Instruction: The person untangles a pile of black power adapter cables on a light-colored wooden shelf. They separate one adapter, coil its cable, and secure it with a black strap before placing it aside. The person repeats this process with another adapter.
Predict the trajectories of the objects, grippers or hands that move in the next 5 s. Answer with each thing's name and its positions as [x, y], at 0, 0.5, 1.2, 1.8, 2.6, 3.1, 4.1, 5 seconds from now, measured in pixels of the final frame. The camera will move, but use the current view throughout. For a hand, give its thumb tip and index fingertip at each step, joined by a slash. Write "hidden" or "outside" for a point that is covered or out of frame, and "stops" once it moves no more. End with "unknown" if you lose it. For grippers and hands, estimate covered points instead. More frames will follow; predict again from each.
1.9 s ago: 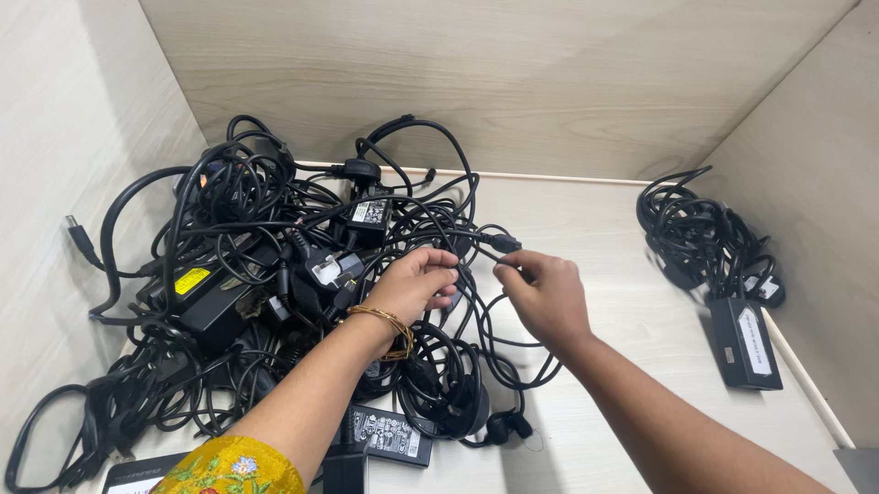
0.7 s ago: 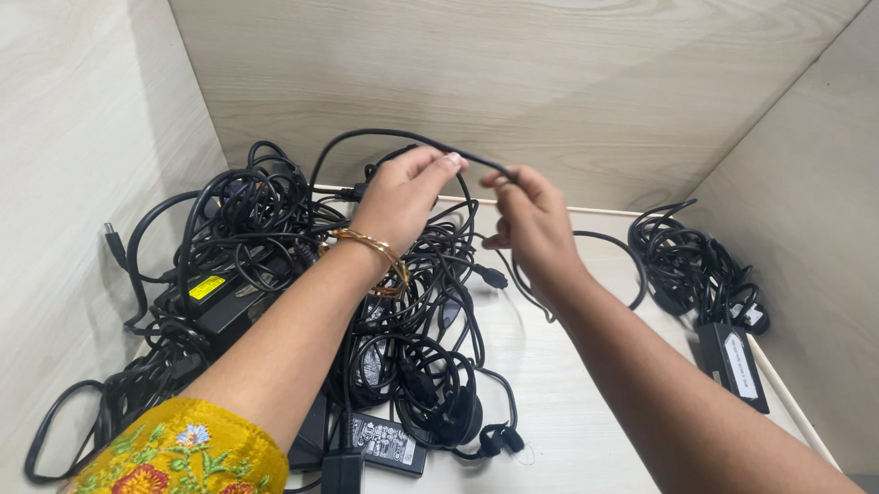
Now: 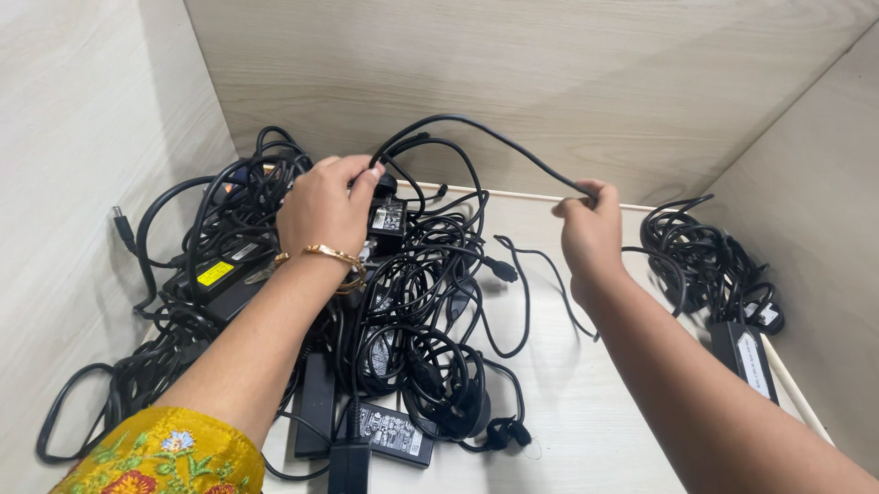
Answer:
black power adapter with cable: [460, 226] [458, 244] [447, 247] [477, 215] [506, 263] [502, 267] [545, 273] [528, 277]
left hand: [376, 169]/[371, 168] [438, 200]/[436, 187] [359, 272]/[361, 234] [360, 263]/[357, 229] [497, 312]/[483, 300] [475, 302]/[495, 287] [553, 217]/[544, 220] [474, 276]/[470, 242]
right hand: [562, 204]/[576, 181] [457, 197]/[530, 124] [469, 175]/[457, 184] [634, 148]/[606, 157] [570, 231]/[586, 223] [523, 247]/[508, 275] [545, 258]/[542, 224] [548, 274]/[530, 274]

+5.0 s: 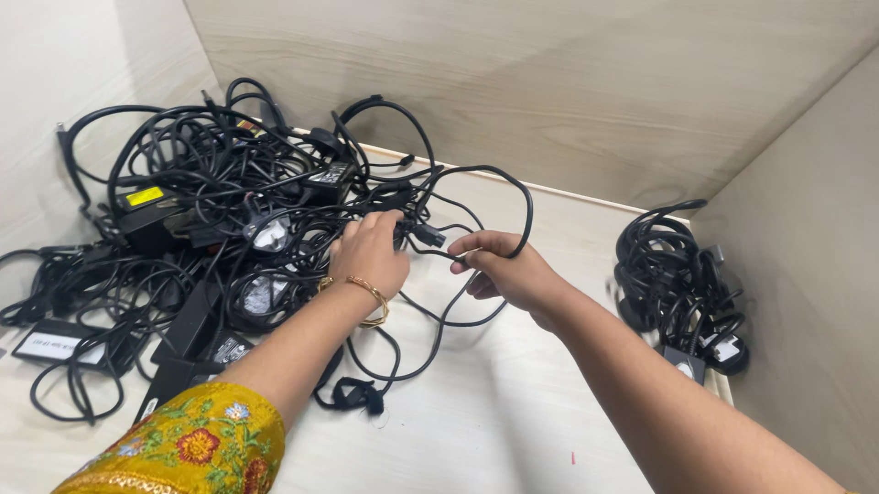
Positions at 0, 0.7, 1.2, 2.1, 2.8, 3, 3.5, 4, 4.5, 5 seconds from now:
black power adapter with cable: [453, 258] [473, 229] [466, 207] [425, 241] [414, 227] [409, 227] [388, 204] [434, 239] [429, 251] [431, 239]
left hand: [396, 253]/[398, 214] [341, 259]/[357, 244] [379, 270]/[355, 227] [356, 231]/[367, 209] [348, 215]/[361, 209] [336, 195]/[357, 185] [388, 136]/[384, 124] [452, 239]/[427, 200] [419, 241]/[394, 211] [426, 235]/[406, 207]
right hand: [467, 256]/[450, 255] [505, 202]/[502, 196] [514, 125]/[530, 117] [465, 222]/[438, 272] [483, 202]/[449, 236] [487, 196]/[463, 218] [467, 155]/[442, 183] [459, 217]/[435, 218] [447, 219]/[422, 215] [441, 216]/[444, 237]

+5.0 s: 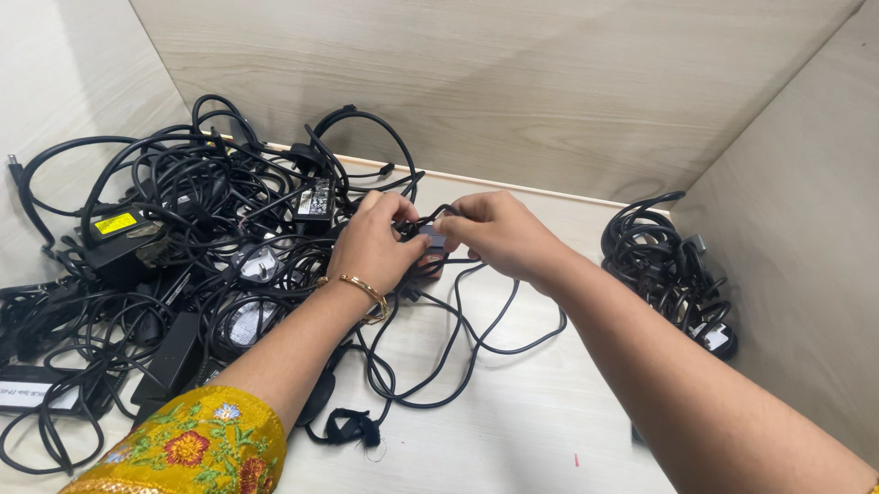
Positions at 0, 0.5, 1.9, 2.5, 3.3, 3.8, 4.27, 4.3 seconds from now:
black power adapter with cable: [431, 247] [428, 222] [504, 265] [523, 260] [520, 292] [517, 298] [475, 268] [474, 268]
left hand: [428, 244]/[410, 217] [409, 223]/[404, 203] [461, 196]/[471, 228] [418, 279]/[420, 257] [424, 247]/[423, 257] [409, 257]/[425, 242] [431, 277]/[417, 268] [432, 278]/[416, 270]
right hand: [440, 224]/[443, 245] [490, 160]/[456, 179] [489, 226]/[504, 200] [512, 211]/[488, 222] [479, 270]/[481, 265] [477, 306]/[473, 254] [482, 296]/[449, 254] [482, 299]/[446, 257]

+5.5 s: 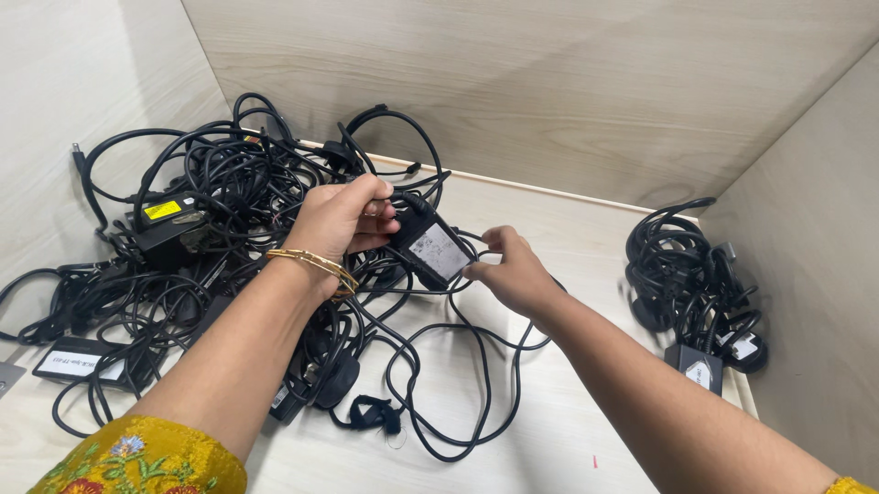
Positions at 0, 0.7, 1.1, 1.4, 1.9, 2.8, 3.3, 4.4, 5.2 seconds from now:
black power adapter with cable: [430, 247] [496, 221] [555, 227] [562, 232] [556, 224] [461, 237] [439, 297] [453, 329] [416, 323]
left hand: [384, 187]/[373, 211] [403, 216]/[423, 220] [458, 304]/[440, 308] [409, 224]/[403, 270] [206, 159]/[200, 172] [469, 183]/[438, 152] [480, 147]/[497, 170] [460, 176]/[496, 186] [433, 166]/[452, 186]
right hand: [464, 268]/[484, 238] [496, 229]/[502, 214] [551, 235]/[566, 216] [556, 239]/[575, 228] [559, 217]/[569, 224] [459, 232]/[476, 225] [502, 198]/[518, 164] [466, 278]/[458, 286] [463, 307]/[430, 258]

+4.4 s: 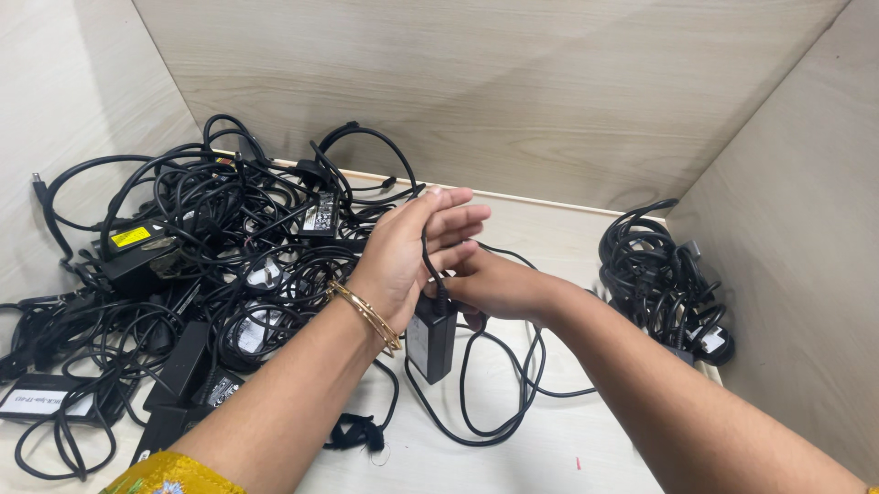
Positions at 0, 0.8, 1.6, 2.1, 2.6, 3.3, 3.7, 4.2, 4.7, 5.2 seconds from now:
black power adapter with cable: [431, 336] [395, 332] [390, 338] [407, 350] [420, 335] [390, 329] [396, 341] [431, 354] [428, 349] [437, 334]
left hand: [431, 187]/[467, 195] [405, 178]/[426, 196] [425, 205]/[445, 249] [431, 202]/[423, 234] [426, 185]/[438, 198] [426, 204]/[439, 236] [439, 201]/[443, 259] [437, 181]/[427, 227] [449, 205]/[444, 232] [422, 171]/[476, 185]
right hand: [443, 286]/[436, 294] [440, 314]/[406, 268] [430, 231]/[443, 212] [453, 218]/[472, 231] [438, 286]/[435, 265] [453, 276]/[429, 259] [451, 235]/[456, 217] [471, 211]/[460, 236] [475, 209]/[467, 224] [470, 218]/[437, 256]

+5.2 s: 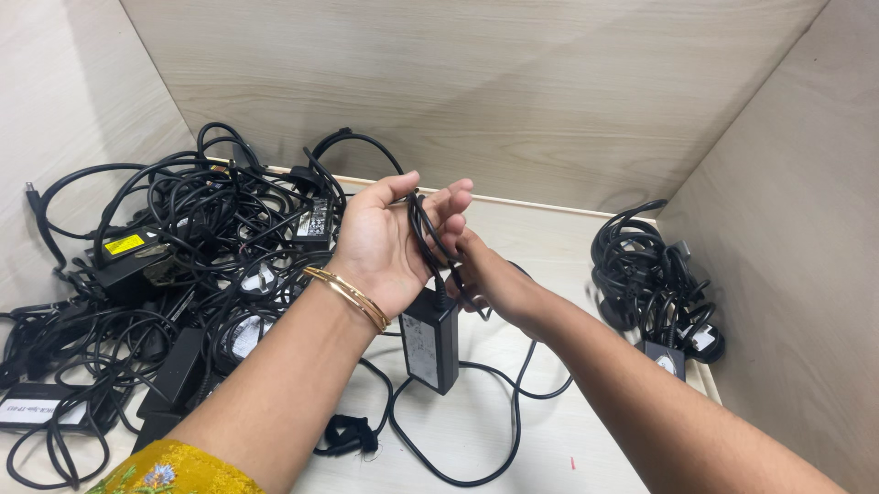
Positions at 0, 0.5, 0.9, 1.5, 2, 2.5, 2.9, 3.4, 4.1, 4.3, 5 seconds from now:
black power adapter with cable: [430, 340] [429, 328] [398, 304] [410, 330] [400, 352] [430, 349] [447, 347] [439, 334] [421, 326] [425, 329] [410, 344]
left hand: [412, 177]/[467, 190] [404, 177]/[442, 185] [405, 179]/[424, 188] [439, 212]/[434, 237] [457, 204]/[458, 261] [489, 194]/[475, 243] [487, 210]/[509, 226] [462, 193]/[487, 193] [436, 177]/[450, 171] [441, 175]/[455, 169] [471, 223]/[459, 225]
right hand: [462, 224]/[430, 261] [461, 223]/[437, 290] [443, 272]/[448, 255] [458, 252]/[451, 230] [464, 224]/[469, 206] [500, 214]/[477, 234] [510, 217]/[469, 236] [460, 261]/[459, 285] [480, 233]/[471, 242] [493, 216]/[491, 223] [453, 330]/[441, 301]

